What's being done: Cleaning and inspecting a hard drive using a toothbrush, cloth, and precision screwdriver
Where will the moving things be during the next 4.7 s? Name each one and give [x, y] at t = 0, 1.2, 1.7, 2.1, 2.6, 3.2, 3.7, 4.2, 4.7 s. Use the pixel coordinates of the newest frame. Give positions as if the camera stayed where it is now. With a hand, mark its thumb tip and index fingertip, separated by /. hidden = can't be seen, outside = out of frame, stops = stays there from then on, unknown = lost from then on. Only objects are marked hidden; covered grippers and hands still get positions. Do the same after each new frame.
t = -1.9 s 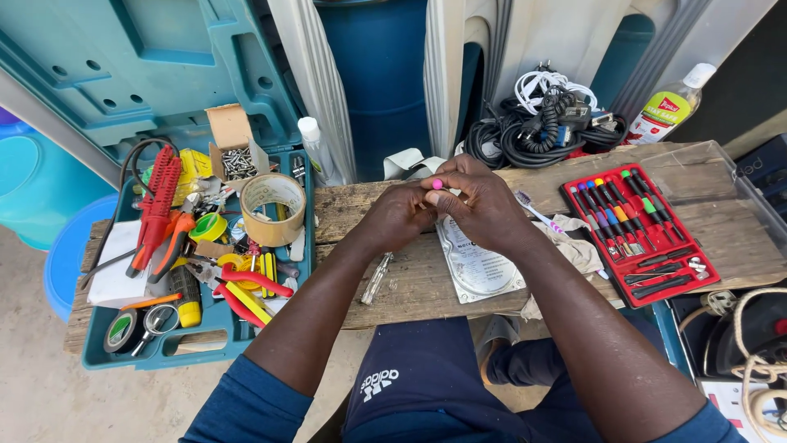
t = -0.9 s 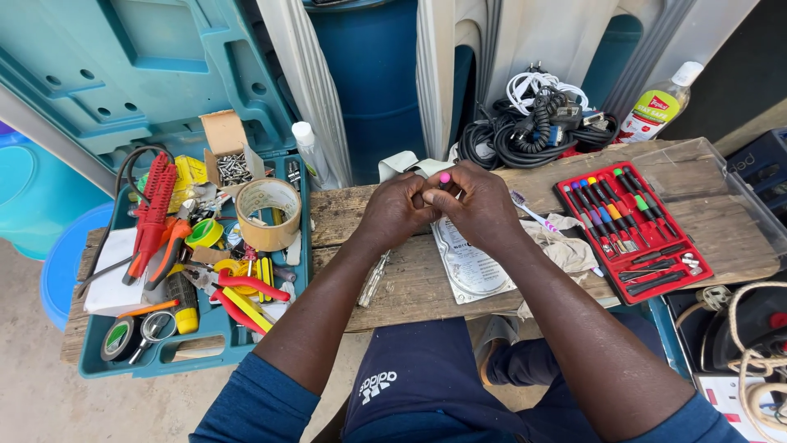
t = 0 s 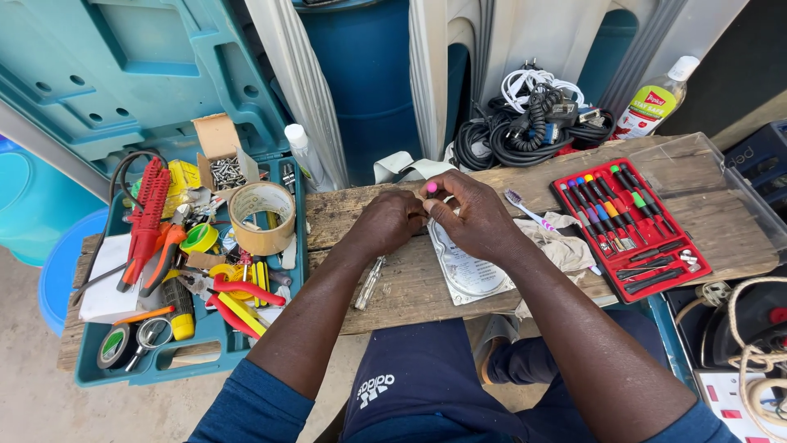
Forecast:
pink and black precision screwdriver: [432, 193] [706, 227] [540, 284] [542, 221] [527, 229] [522, 230] [562, 227] [547, 250] [548, 252]
silver hard drive: [470, 258] [478, 262] [475, 244] [488, 236] [480, 235] [478, 243] [480, 245] [489, 244] [489, 244]
grey flat ribbon cable: [407, 167] [407, 167] [405, 173] [396, 198] [404, 203] [386, 176] [316, 235] [342, 256] [342, 256]
left hand: [426, 220]/[428, 218] [531, 219]/[557, 210] [436, 223]/[438, 215] [439, 256]/[438, 236] [401, 184]/[409, 178] [422, 209]/[421, 216] [389, 219]/[382, 207] [485, 283]/[495, 221] [491, 285]/[491, 223]
right hand: [431, 197]/[423, 188] [707, 214]/[698, 209] [542, 263]/[524, 267] [532, 227]/[529, 234] [527, 235]/[526, 234] [516, 234]/[518, 229] [552, 220]/[554, 220] [547, 241]/[551, 234] [542, 251]/[557, 244]

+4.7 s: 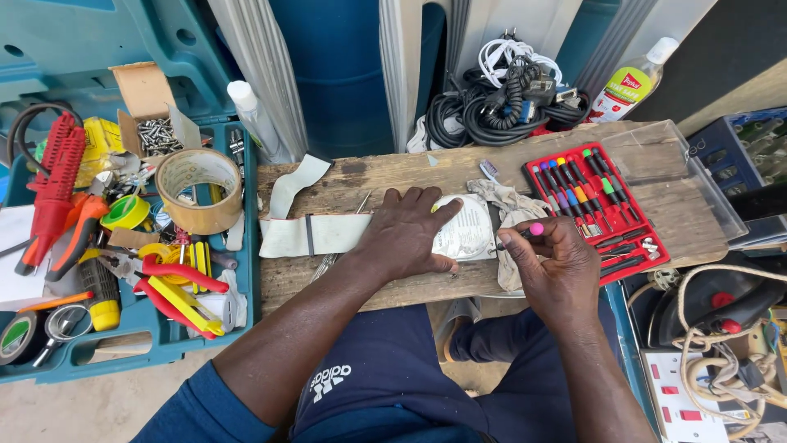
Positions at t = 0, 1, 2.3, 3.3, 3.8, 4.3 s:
pink and black precision screwdriver: [518, 239] [505, 238] [527, 227] [527, 231] [537, 231] [554, 232]
silver hard drive: [457, 228] [454, 229] [431, 225] [430, 222] stops
left hand: [457, 270]/[460, 205] [453, 268]/[458, 202] [532, 248]/[525, 230] [512, 257]/[504, 248] [492, 259]/[490, 248] [498, 251]/[489, 249]
right hand: [512, 237]/[528, 230] [538, 198]/[521, 242] [506, 224]/[527, 215] [513, 234]/[535, 190] [545, 223]/[545, 209] [568, 223]/[567, 216]

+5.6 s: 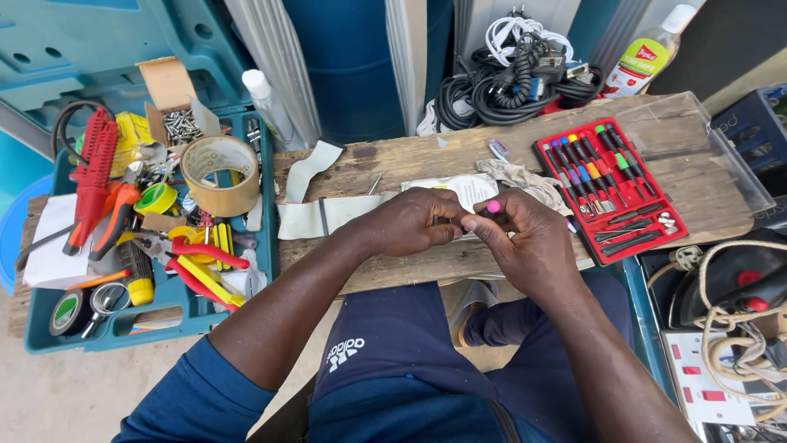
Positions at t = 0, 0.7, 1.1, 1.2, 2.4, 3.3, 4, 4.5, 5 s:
pink and black precision screwdriver: [483, 214] [466, 208] [465, 215] [467, 215] [457, 213] [461, 210] [467, 214] [492, 216] [503, 216]
left hand: [459, 234]/[461, 236] [450, 231]/[453, 233] [450, 229]/[453, 236] [454, 232]/[455, 238] [461, 238]/[455, 232] [458, 237]/[444, 233] [446, 246]/[445, 230] [455, 243]/[444, 233] [456, 242]/[443, 232]
right hand: [473, 219]/[480, 208] [457, 212]/[468, 207] [452, 215]/[471, 214] [453, 217]/[473, 215] [450, 220]/[445, 205] [448, 213]/[443, 205] [475, 211]/[473, 171] [509, 201]/[512, 181] [523, 203]/[530, 187]

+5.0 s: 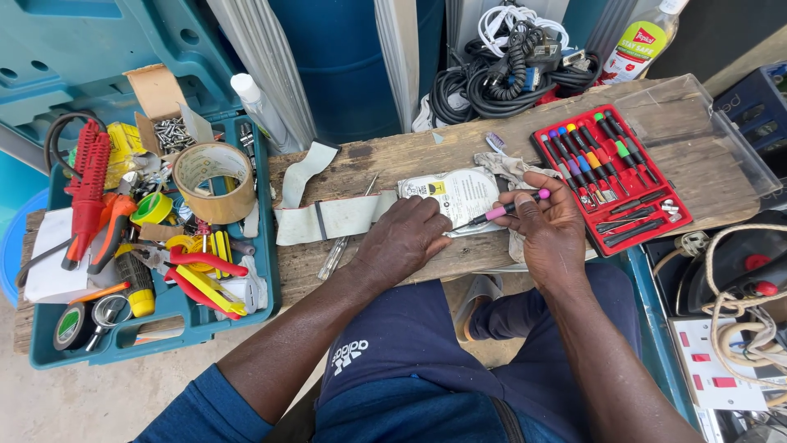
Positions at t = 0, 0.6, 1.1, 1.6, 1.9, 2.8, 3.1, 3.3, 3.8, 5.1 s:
pink and black precision screwdriver: [500, 210] [522, 211] [559, 207] [733, 207] [715, 206] [553, 231] [552, 230] [550, 229] [570, 218] [594, 150]
silver hard drive: [450, 199] [450, 199] [450, 199] [450, 199] [450, 199] [468, 206] [468, 206] [467, 205] [467, 187] [457, 203]
grey flat ribbon cable: [306, 223] [306, 223] [306, 223] [306, 223] [306, 223] [306, 223] [306, 223] [306, 223] [299, 184] [302, 229]
left hand: [454, 239]/[440, 230] [450, 239]/[441, 238] [463, 230]/[452, 225] [603, 199]/[596, 192] [581, 183]/[586, 190] [468, 241]/[472, 168] [465, 241]/[476, 173] [467, 241]/[473, 165] [462, 207]/[473, 171] [430, 203]/[429, 175]
right hand: [521, 197]/[527, 180] [539, 197]/[547, 180] [576, 196]/[589, 182] [744, 209]/[767, 199] [727, 203]/[742, 193] [506, 234]/[504, 213] [508, 230]/[503, 210] [506, 231]/[503, 210] [499, 224]/[514, 191] [574, 152]/[580, 133]

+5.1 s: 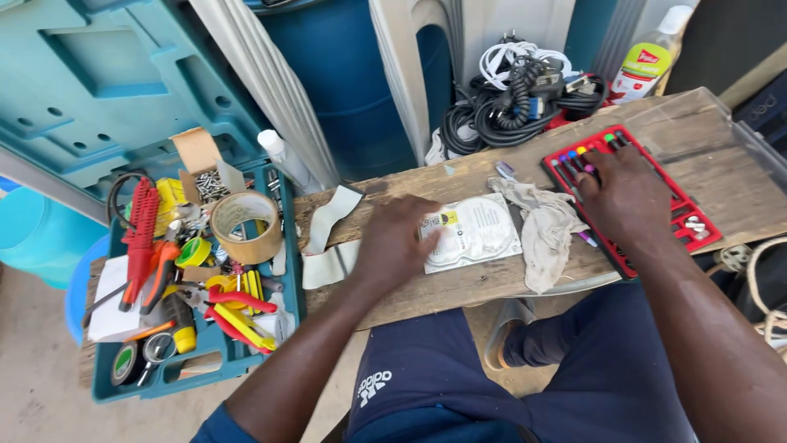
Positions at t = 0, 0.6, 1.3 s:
grey flat ribbon cable: [323, 265] [360, 255] [363, 260]
clear-handled tester screwdriver: hidden [360, 285] [435, 207]
left hand: [442, 234]/[440, 207] [379, 218]/[374, 208] [409, 154]/[396, 152]
right hand: [584, 175]/[589, 156] [582, 180]/[584, 168] [491, 237]/[501, 198]

